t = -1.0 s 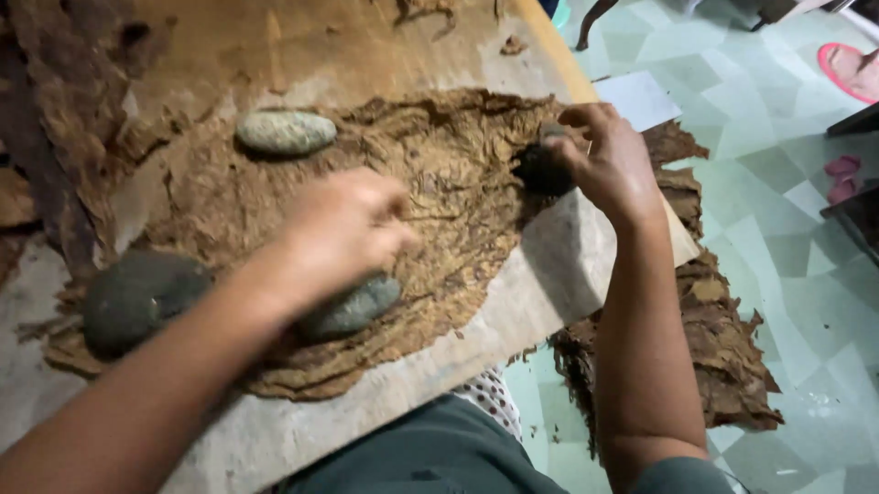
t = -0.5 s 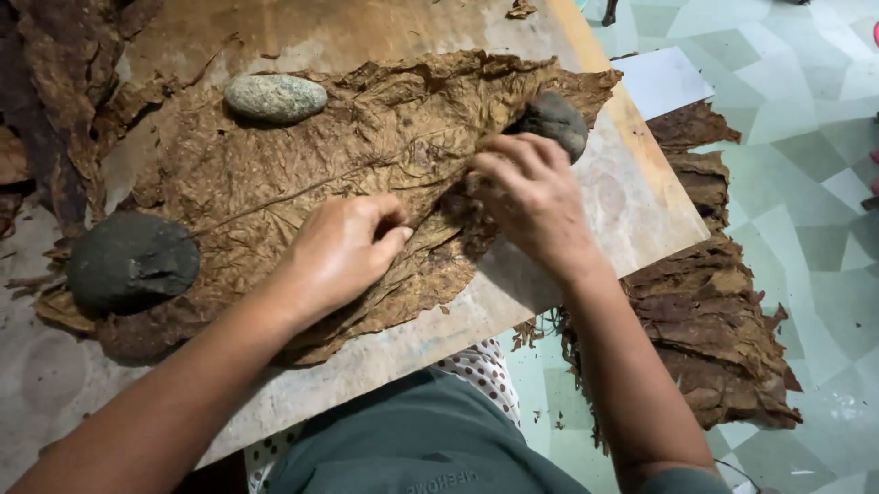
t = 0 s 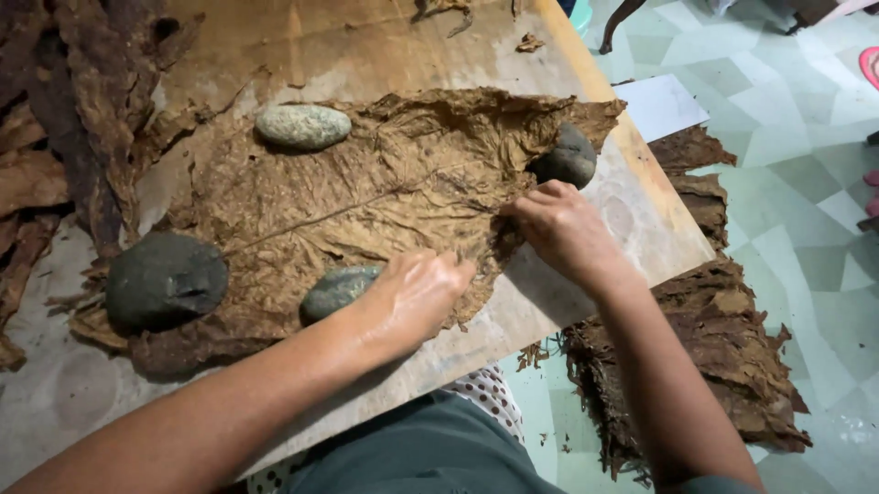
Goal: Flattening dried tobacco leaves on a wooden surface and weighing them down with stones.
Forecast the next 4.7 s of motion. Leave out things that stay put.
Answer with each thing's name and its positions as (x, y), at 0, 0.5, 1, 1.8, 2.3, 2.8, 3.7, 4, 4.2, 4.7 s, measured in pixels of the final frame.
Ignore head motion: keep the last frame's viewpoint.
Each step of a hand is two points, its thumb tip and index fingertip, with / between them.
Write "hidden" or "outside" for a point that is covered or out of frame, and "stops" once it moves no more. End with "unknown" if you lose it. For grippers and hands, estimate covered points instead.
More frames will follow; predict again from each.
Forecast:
small dark stone: (564, 156) (564, 156) (564, 156) (564, 156) (564, 156) (548, 146) (623, 186) (620, 186) (641, 189) (641, 189)
left hand: (448, 294)/(452, 292) (479, 231)/(463, 171) (481, 255)/(478, 206) (485, 247)/(485, 195) (505, 221)/(499, 165) (508, 143)/(503, 137) (522, 129)/(514, 107) (518, 124)/(514, 109) (513, 125)/(510, 118) (519, 52)/(518, 48)
right hand: (512, 214)/(512, 221) (397, 109)/(408, 106) (379, 97)/(387, 95) (466, 103)/(471, 105) (567, 116)/(571, 95) (544, 184)/(561, 117) (614, 188)/(648, 156) (626, 145)/(648, 122) (588, 120)/(594, 105) (555, 109)/(555, 114)

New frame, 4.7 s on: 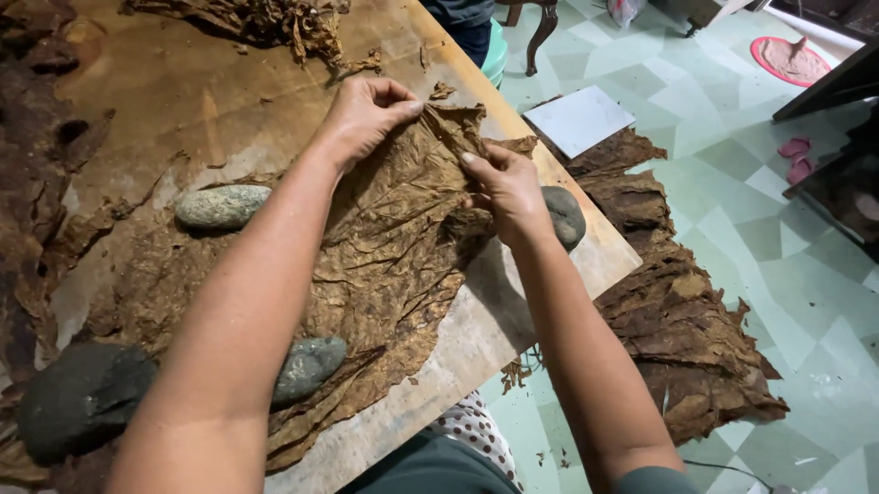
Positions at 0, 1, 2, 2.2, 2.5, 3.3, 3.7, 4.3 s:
small dark stone: (560, 217) (560, 217) (560, 217) (560, 217) (560, 217) (560, 217) (560, 217) (537, 216)
left hand: (420, 110)/(419, 106) (479, 89)/(477, 93) (431, 101)/(421, 98) (440, 119)/(433, 112) (441, 131)/(433, 127) (440, 152)/(426, 130) (461, 210)/(466, 177) (468, 216)/(464, 172)
right hand: (462, 157)/(465, 160) (492, 131)/(502, 129) (448, 201)/(461, 208) (458, 223)/(464, 211) (452, 219)/(462, 214) (444, 262)/(461, 257) (459, 263)/(464, 258) (528, 238)/(559, 190)

